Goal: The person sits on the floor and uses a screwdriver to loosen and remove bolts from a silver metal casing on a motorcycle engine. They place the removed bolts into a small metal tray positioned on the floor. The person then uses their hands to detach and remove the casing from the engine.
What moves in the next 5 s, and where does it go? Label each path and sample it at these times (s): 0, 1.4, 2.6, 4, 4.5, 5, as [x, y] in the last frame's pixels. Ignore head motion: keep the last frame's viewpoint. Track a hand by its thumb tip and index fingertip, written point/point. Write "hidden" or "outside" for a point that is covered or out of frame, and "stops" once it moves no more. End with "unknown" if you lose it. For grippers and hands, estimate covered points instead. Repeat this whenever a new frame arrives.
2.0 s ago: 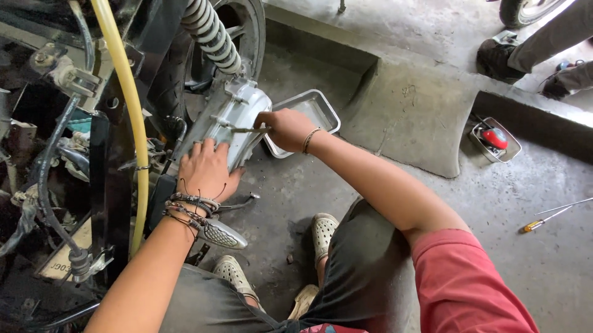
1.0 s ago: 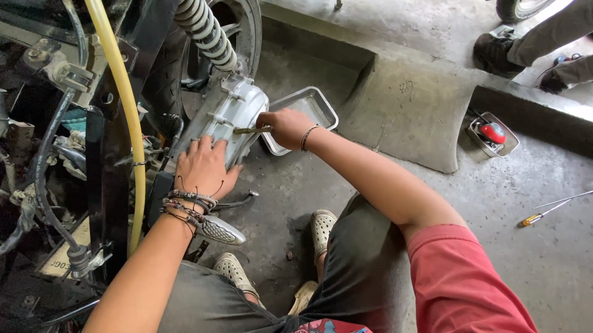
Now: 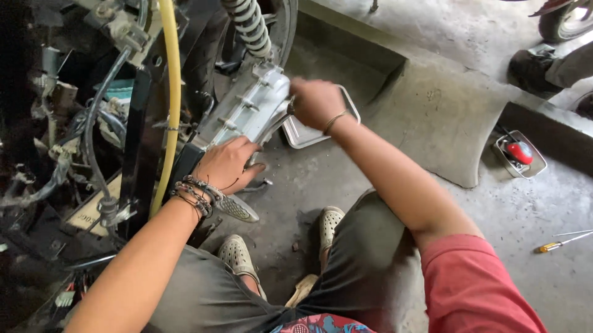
small dirty cleaning brush: hidden hidden [257, 111] [262, 98] [261, 88] [260, 76]
left hand: [260, 166]/[258, 150] [255, 151]/[256, 137] [241, 155]/[239, 147] [255, 127]/[247, 122] [256, 134]/[250, 126] [259, 133]/[251, 128]
right hand: [298, 100]/[302, 98] [263, 124]/[263, 123] [266, 113]/[263, 111] [283, 90]/[280, 91] [271, 80]/[266, 67] [271, 83]/[260, 85]

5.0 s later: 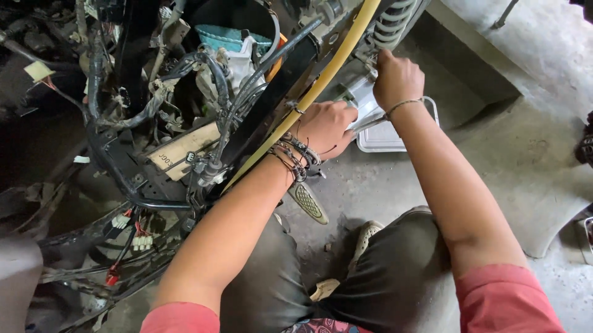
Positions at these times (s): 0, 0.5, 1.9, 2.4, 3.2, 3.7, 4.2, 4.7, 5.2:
small dirty cleaning brush: [372, 68] [352, 101] hidden [273, 141] [260, 188] [243, 179] [259, 194] [245, 189] [319, 147]
left hand: [354, 131]/[348, 123] [354, 131]/[354, 122] [184, 217]/[173, 196] [182, 167]/[185, 151] [163, 198]/[168, 177] [194, 187]/[200, 179] [148, 174]/[169, 168] [171, 162]/[186, 157] [197, 149]/[212, 129]
right hand: [380, 80]/[368, 78] [363, 105]/[362, 101] [350, 147]/[347, 145] [294, 156]/[287, 156] [261, 218]/[257, 195] [263, 208]/[260, 183] [290, 197]/[263, 191] [277, 189]/[258, 185] [327, 169]/[314, 153]

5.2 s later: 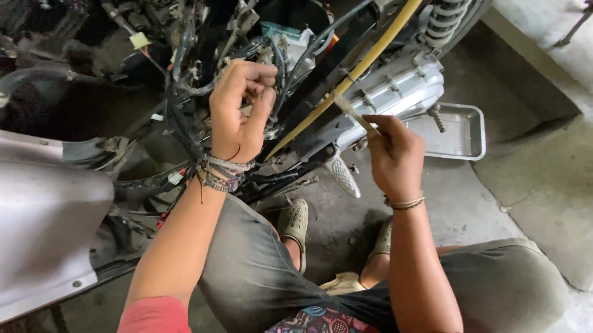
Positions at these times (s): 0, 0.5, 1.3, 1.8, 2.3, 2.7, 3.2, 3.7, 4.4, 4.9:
small dirty cleaning brush: [358, 117] [338, 105] [375, 76] [402, 62] [437, 15] outside outside outside hidden hidden
left hand: [265, 83]/[276, 74] [280, 89]/[284, 86] [298, 100]/[296, 78] [303, 99]/[297, 74] [308, 106]/[304, 75] [349, 118]/[340, 69] [435, 118]/[435, 74] [449, 116]/[453, 79] [454, 111]/[463, 74] [448, 109]/[449, 77]
right hand: [363, 138]/[352, 123] [344, 133]/[339, 126] [378, 75]/[375, 85] [383, 68]/[385, 69] [454, 17]/[441, 66] [541, 5]/outside outside outside outside outside

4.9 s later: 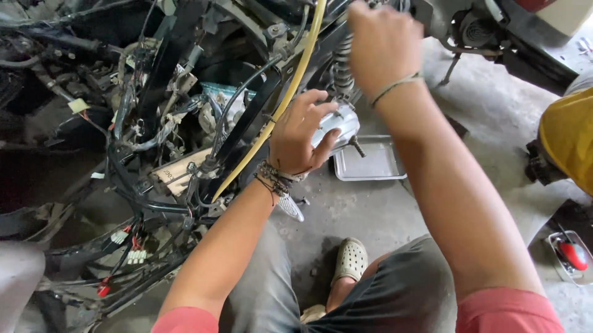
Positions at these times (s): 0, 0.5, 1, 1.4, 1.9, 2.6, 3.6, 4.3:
small dirty cleaning brush: hidden hidden hidden [335, 45] [353, 27] [378, 2] [369, 6] [372, 12]
left hand: [337, 128]/[336, 106] [321, 127]/[321, 103] [325, 126]/[324, 102] [328, 124]/[327, 95] [321, 122]/[320, 98] [319, 120]/[320, 96] [329, 115]/[326, 94] [323, 126]/[321, 103]
right hand: [360, 33]/[363, 34] [374, 46]/[360, 38] [367, 40]/[354, 37] [372, 46]/[370, 33] [377, 29]/[367, 27] [386, 12]/[374, 11] [376, 22]/[372, 16] [385, 21]/[377, 16]

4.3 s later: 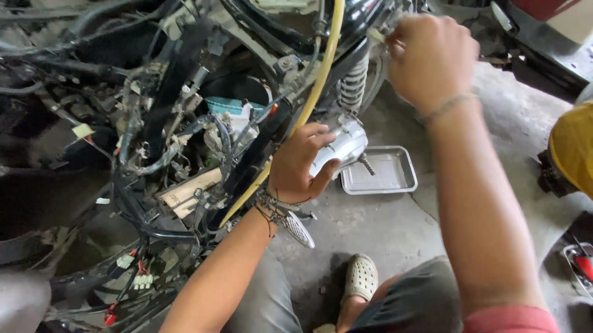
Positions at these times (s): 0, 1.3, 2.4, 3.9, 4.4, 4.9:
small dirty cleaning brush: [384, 39] [356, 69] [383, 42] [368, 78] [357, 117] [323, 135]
left hand: [335, 159]/[333, 135] [337, 165]/[335, 141] [334, 164]/[333, 142] [325, 154]/[324, 134] [267, 176]/[267, 153] [242, 176]/[240, 157]
right hand: [398, 49]/[389, 43] [394, 63]/[379, 71] [397, 58]/[385, 59] [379, 108]/[379, 91] [362, 135]/[354, 122] [341, 140]/[333, 132]

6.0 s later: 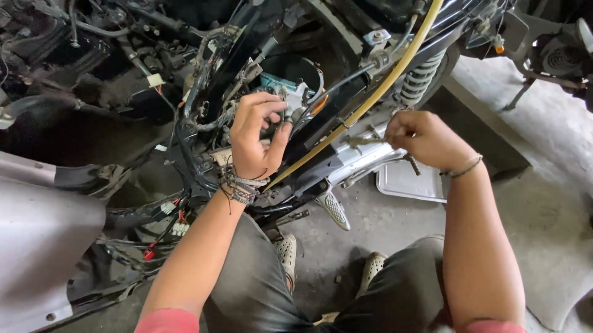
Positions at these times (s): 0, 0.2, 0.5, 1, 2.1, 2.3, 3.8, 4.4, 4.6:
small dirty cleaning brush: [372, 142] [381, 116] [412, 88] [430, 85] [417, 113] [437, 72] [452, 76] [407, 109] [421, 89]
left hand: [286, 121]/[285, 107] [292, 116]/[292, 103] [337, 128]/[335, 110] [393, 147]/[396, 126] [378, 151]/[385, 131] [378, 149]/[385, 129] [380, 150]/[382, 127] [376, 148]/[381, 128] [374, 148]/[379, 126]
right hand: [393, 138]/[389, 133] [398, 127]/[392, 119] [426, 97]/[425, 90] [436, 100]/[436, 93] [428, 126]/[417, 121] [446, 97]/[447, 89] [458, 102]/[452, 97] [428, 119]/[418, 112] [440, 108]/[432, 99]

